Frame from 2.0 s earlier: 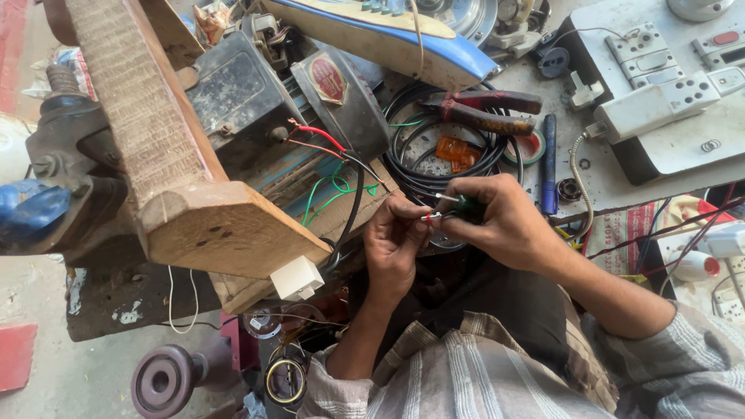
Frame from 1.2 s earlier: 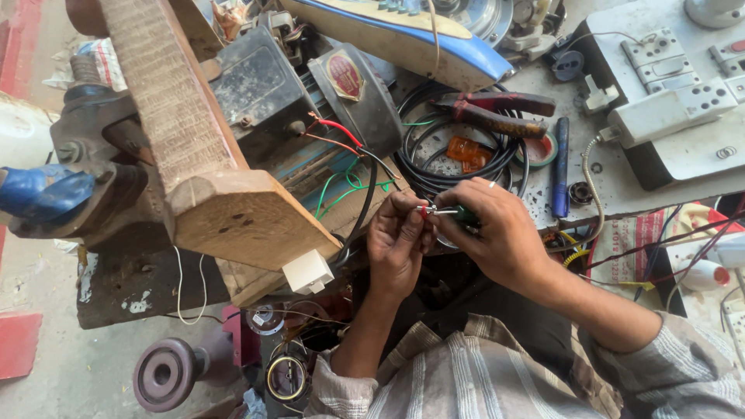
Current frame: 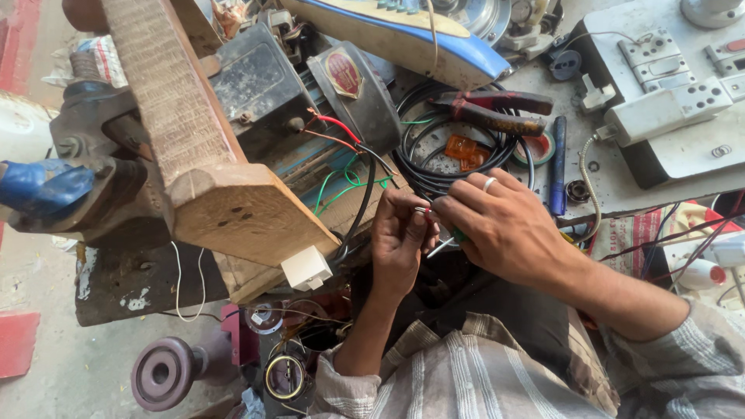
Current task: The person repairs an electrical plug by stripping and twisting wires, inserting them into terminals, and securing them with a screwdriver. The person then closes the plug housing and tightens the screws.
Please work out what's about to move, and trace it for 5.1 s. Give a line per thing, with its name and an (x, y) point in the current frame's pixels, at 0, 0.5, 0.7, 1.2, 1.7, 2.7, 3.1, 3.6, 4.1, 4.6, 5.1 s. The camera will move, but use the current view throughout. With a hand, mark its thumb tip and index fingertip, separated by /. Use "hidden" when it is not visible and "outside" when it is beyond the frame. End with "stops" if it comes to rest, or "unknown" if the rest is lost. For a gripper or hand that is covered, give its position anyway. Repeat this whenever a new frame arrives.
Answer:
green-handled screwdriver: (455, 237) (468, 219) (458, 224) (455, 226) (476, 225) (465, 211) (477, 216) (481, 219) (496, 232) (501, 149) (465, 139)
red plug insert with metal pins: (424, 212) (416, 216) (409, 215) (413, 216) (425, 215) (419, 209) (415, 206) (412, 207) (435, 212) (438, 221) (443, 237)
coiled black power cable: (448, 178) (450, 179) (446, 176) (438, 179) (448, 178) (431, 180) (433, 175) (439, 178) (453, 182) stops
left hand: (421, 214)/(420, 208) (401, 209)/(403, 208) (395, 205)/(398, 206) (399, 208)/(401, 205) (413, 211)/(414, 209) (407, 205)/(409, 211) (399, 208)/(407, 211) (398, 205)/(405, 209) (434, 217)/(437, 201) (442, 227)/(439, 224) (444, 238)/(448, 234)
right hand: (457, 234)/(437, 205) (434, 226)/(432, 205) (428, 238)/(417, 197) (431, 240)/(411, 196) (440, 230)/(441, 212) (431, 230)/(433, 200) (434, 223)/(427, 189) (441, 226)/(442, 197) (453, 237)/(462, 221) (480, 156)/(482, 138) (466, 152)/(463, 129)

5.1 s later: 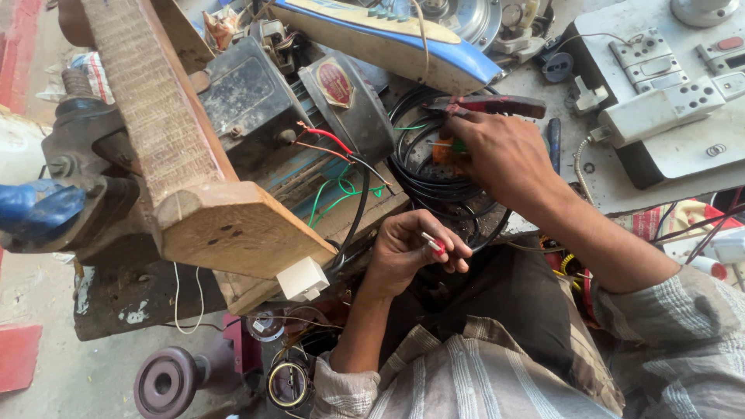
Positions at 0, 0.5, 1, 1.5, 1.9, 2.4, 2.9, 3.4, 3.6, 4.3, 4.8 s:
green-handled screwdriver: (459, 145) (458, 147) (467, 156) (498, 186) (506, 213) (506, 212) (514, 214) (512, 213) (506, 209) (502, 219) (501, 219)
red plug insert with metal pins: (438, 246) (433, 242) (450, 231) (448, 218) (448, 216) (457, 223) (465, 221) (468, 223) (466, 226) stops
orange translucent plug housing half: (461, 163) (461, 163) (460, 166) (449, 196) (452, 206) (464, 210) (471, 209) (471, 213) (471, 218) stops
left hand: (439, 247)/(443, 243) (436, 242)/(438, 240) (446, 236)/(446, 230) (446, 227)/(434, 223) (452, 223)/(427, 209) (464, 233)/(444, 224) (466, 230)/(457, 223) (465, 231)/(456, 222) (463, 233)/(454, 224) (466, 238)/(456, 229) (465, 238)/(456, 230)
right hand: (461, 158)/(457, 135) (459, 148)/(445, 129) (465, 163)/(442, 139) (459, 194)/(464, 179) (470, 214)/(466, 195) (474, 222)/(457, 197) (481, 222)/(465, 198) (483, 232)/(474, 208) (474, 239)/(466, 211) (476, 247)/(451, 213) (476, 249)/(452, 213)

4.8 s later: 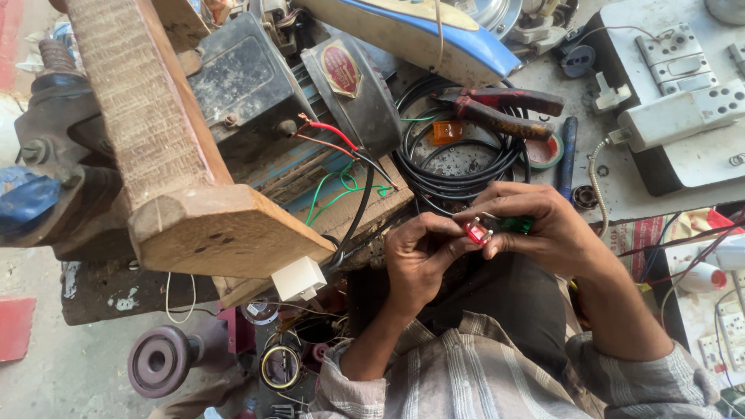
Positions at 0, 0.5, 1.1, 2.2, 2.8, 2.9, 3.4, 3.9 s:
green-handled screwdriver: (512, 223) (510, 224) (520, 228) (536, 218) (524, 219) (519, 217) (530, 218) (536, 219)
red plug insert with metal pins: (476, 233) (475, 231) (468, 232) (480, 231) (469, 226) (468, 226) (475, 226) (498, 236)
left hand: (471, 241)/(462, 232) (471, 240)/(460, 233) (474, 241)/(467, 219) (461, 237)/(471, 206) (470, 246)/(464, 208) (469, 245)/(464, 209) (474, 244)/(460, 213) (486, 238)/(485, 226)
right hand: (483, 254)/(460, 213) (480, 253)/(459, 211) (481, 244)/(474, 218) (490, 223)/(492, 208) (483, 217)/(487, 205) (483, 216)/(486, 205) (495, 218)/(498, 208) (506, 217)/(506, 203)

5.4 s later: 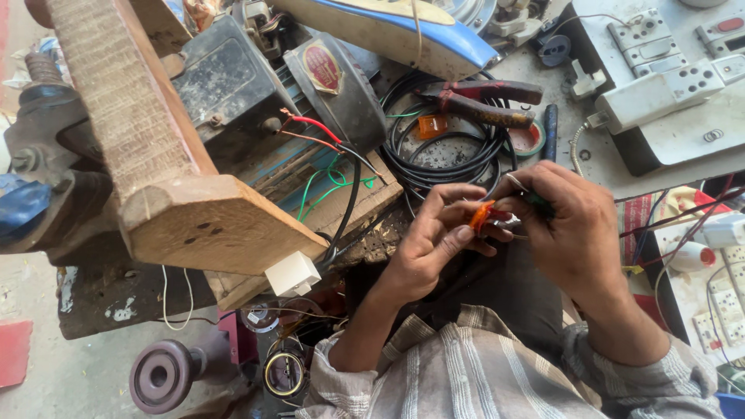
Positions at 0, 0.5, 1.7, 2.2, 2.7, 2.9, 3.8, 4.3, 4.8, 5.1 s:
green-handled screwdriver: (533, 199) (527, 193) (544, 197) (539, 205) (548, 228) (547, 225) (557, 231) (548, 236) (538, 239) (534, 238)
red plug insert with metal pins: (497, 214) (497, 220) (507, 226) (511, 228) (487, 223) (499, 225) (491, 233) (487, 237) stops
orange translucent plug housing half: (482, 216) (491, 214) (508, 225) (506, 228) (496, 222) (489, 222) (490, 229) (484, 237) (477, 235) (477, 232)
left hand: (469, 226)/(480, 193) (475, 219)/(494, 195) (497, 240)/(483, 235) (500, 236)/(487, 210) (487, 232)/(484, 211) (491, 235)/(487, 209) (485, 240)/(485, 224) (488, 246)/(480, 232) stops
right hand: (504, 200)/(503, 189) (512, 201)/(512, 186) (526, 206)/(529, 193) (519, 216)/(522, 202) (505, 235)/(506, 203) (508, 230)/(511, 207) (513, 235)/(524, 234) (500, 237)/(509, 218) (499, 236)/(502, 222) (500, 232)/(500, 217)

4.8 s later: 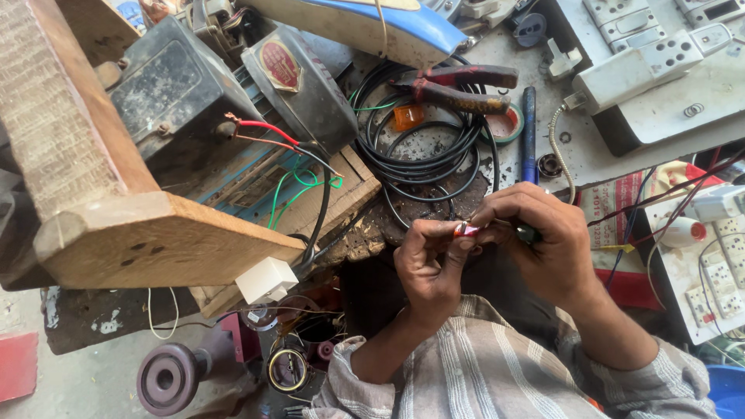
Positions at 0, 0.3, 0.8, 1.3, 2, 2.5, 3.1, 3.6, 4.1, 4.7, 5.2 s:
green-handled screwdriver: (524, 232) (520, 231) (531, 234) (538, 230) (494, 205) (496, 301) (475, 251) (462, 245) (458, 245) (579, 258) (486, 255)
red plug insert with metal pins: (468, 230) (468, 227) (462, 235) (466, 234) (440, 236) (428, 226) (433, 230) (436, 231) (437, 232) (423, 225) (431, 230)
orange translucent plug housing half: (461, 230) (461, 227) (462, 237) (458, 238) (453, 239) (444, 229) (448, 233) (450, 234) (451, 236) (438, 228) (447, 235)
left hand: (469, 238)/(458, 230) (470, 239)/(461, 226) (463, 242)/(451, 227) (470, 244)/(461, 231) (432, 212)/(440, 228) (417, 214)/(426, 230) (422, 217)/(428, 224) (424, 221)/(429, 226) (426, 222)/(430, 226) (410, 215)/(418, 221) (418, 220)/(424, 227)
right hand: (484, 230)/(485, 216) (486, 226)/(484, 211) (476, 244)/(482, 196) (483, 240)/(477, 214) (449, 221)/(464, 190) (451, 281)/(451, 251) (485, 283)/(480, 251) (472, 273)/(461, 245) (471, 276)/(459, 248) (530, 252)/(550, 224) (494, 270)/(495, 242)

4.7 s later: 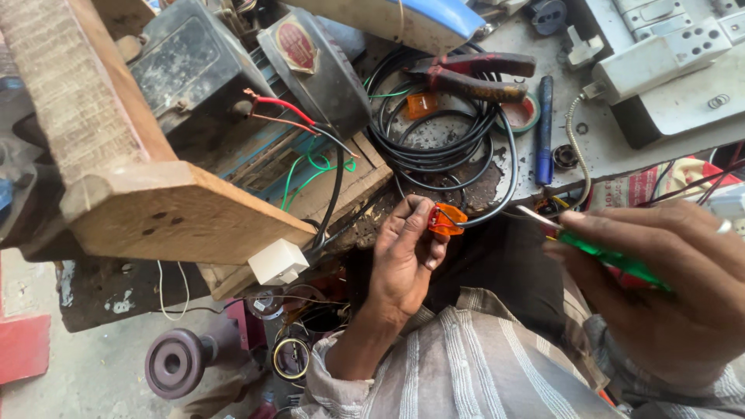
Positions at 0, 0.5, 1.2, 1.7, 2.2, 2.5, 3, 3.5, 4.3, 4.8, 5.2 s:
green-handled screwdriver: (594, 249) (498, 245) (555, 132) (487, 125) (440, 121) (444, 119) (423, 111) (430, 112) (441, 122) hidden hidden
red plug insert with metal pins: (433, 216) (441, 221) (448, 215) (448, 212) (440, 209) (440, 209) (439, 208) (438, 208) (440, 208) (439, 209) hidden
orange translucent plug housing half: (421, 105) (421, 105) (421, 105) (421, 105) (422, 113) (422, 118) (423, 125) (426, 133) (435, 137) stops
left hand: (421, 206)/(428, 213) (428, 211)/(434, 218) (437, 201)/(439, 208) (439, 191)/(441, 198) (432, 191)/(436, 198) stops
right hand: (543, 243)/(565, 214) (506, 260)/(508, 232) (519, 132)/(520, 124) (440, 106)/(409, 101) (445, 106)/(431, 100) (439, 109)/(424, 105) (428, 117)/(411, 104) (427, 135)/(414, 101) (444, 134)/(429, 120) (434, 147)/(435, 125) (438, 147)/(436, 123)

